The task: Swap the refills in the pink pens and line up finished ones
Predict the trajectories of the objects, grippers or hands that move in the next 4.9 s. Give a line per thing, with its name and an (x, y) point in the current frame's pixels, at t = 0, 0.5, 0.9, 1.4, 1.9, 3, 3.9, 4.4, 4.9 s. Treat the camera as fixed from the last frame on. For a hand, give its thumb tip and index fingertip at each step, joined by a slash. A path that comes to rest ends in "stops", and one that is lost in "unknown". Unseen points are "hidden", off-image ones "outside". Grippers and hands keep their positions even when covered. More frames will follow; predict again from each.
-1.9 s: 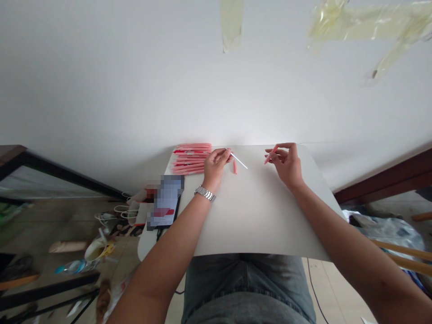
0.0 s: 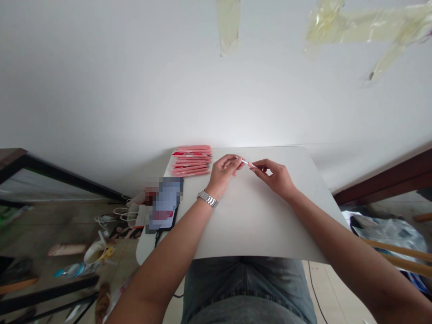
white pen refill: (244, 162) (245, 161) (249, 155) (250, 155) (249, 156) (244, 161) (245, 162) hidden hidden
short pink pen tip section: (235, 174) (235, 174) (235, 174) (233, 167) (229, 156) (231, 155) (235, 157) (239, 158) (241, 159)
left hand: (242, 160)/(241, 160) (241, 160)/(242, 159) (240, 162)/(239, 160) (235, 169)/(236, 166) (232, 159)/(234, 154) (226, 152)/(224, 153) (233, 155)/(229, 157) (241, 160)/(237, 160) (241, 161)/(243, 163)

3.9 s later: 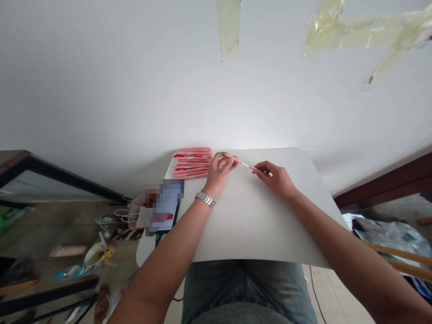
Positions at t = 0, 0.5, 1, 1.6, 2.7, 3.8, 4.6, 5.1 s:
pink pen barrel: (258, 171) (256, 171) (254, 171) (253, 171) (251, 164) stops
left hand: (233, 158)/(230, 159) (241, 163)/(237, 162) (241, 163)/(244, 165) (242, 164)/(246, 166) (231, 156)/(231, 156) stops

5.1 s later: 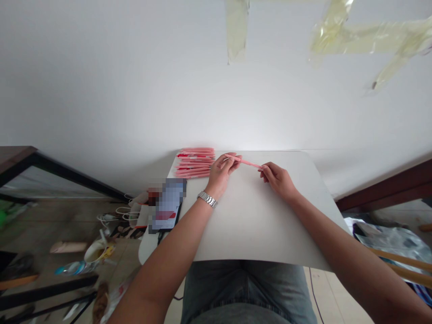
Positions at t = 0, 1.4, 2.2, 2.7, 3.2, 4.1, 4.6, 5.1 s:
right hand: (264, 167)/(261, 174) (262, 168)/(261, 170) (260, 171)/(261, 165) (263, 168)/(261, 171) (260, 171)/(262, 162) (261, 170)/(261, 165) (260, 169)/(261, 168) (261, 170)/(259, 169)

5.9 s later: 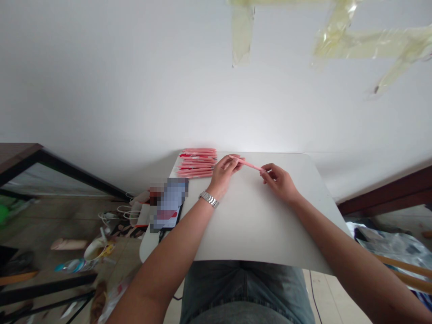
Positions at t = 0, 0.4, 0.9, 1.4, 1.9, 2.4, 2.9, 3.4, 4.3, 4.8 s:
pink pen barrel: (254, 167) (254, 168) (255, 165) (260, 167) (258, 182) (257, 179) stops
left hand: (238, 159)/(240, 159) (239, 160)/(241, 160) (239, 161)/(241, 160) (245, 165)/(249, 169) (260, 181)/(261, 179) (260, 181)/(251, 178) stops
right hand: (261, 172)/(262, 173) (261, 172)/(261, 175) (265, 169)/(264, 170) (278, 160)/(274, 165) (268, 164)/(265, 171) (260, 170)/(261, 161) (259, 171)/(259, 161) (259, 170)/(259, 161) stops

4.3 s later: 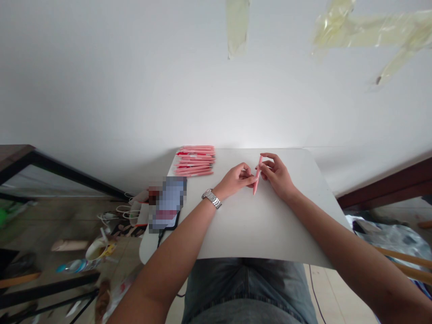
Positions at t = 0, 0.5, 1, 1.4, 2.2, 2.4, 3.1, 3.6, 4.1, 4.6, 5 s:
pink pen barrel: (258, 175) (258, 175) (258, 173) (257, 171) (261, 164) (257, 163) (255, 169) (256, 169) (278, 160) (279, 160) (283, 156)
left hand: (259, 178)/(251, 177) (259, 178)/(250, 176) (258, 177)/(250, 176) (258, 176)/(249, 174) (255, 173)/(253, 170) (248, 169)/(249, 167) (248, 170)/(249, 170) (249, 172)/(249, 168) (243, 167)/(244, 166) stops
right hand: (261, 164)/(261, 157) (261, 165)/(261, 157) (262, 164)/(264, 153) (260, 165)/(257, 167) (261, 165)/(259, 166) (265, 162)/(264, 159) (262, 171)/(257, 168) (262, 170)/(257, 168) (289, 154)/(285, 154) (286, 161)/(282, 157) (292, 157)/(286, 155)

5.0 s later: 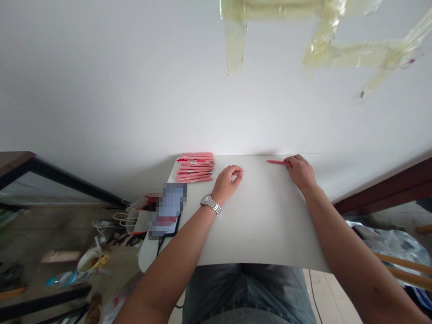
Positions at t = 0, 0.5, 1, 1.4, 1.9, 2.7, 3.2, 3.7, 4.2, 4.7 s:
left hand: (242, 174)/(244, 174) (242, 174)/(244, 174) (242, 174)/(244, 174) (242, 174)/(244, 175) (242, 174)/(244, 175) (239, 171)/(240, 174) (239, 171)/(241, 174) (233, 169)/(236, 170) (202, 165)/(205, 160) (202, 165)/(206, 162)
right hand: (288, 164)/(283, 161) (286, 164)/(284, 162) (285, 164)/(283, 158) (283, 165)/(281, 159) (281, 165)/(281, 159) (266, 174)/(261, 166) (262, 180)/(256, 174) stops

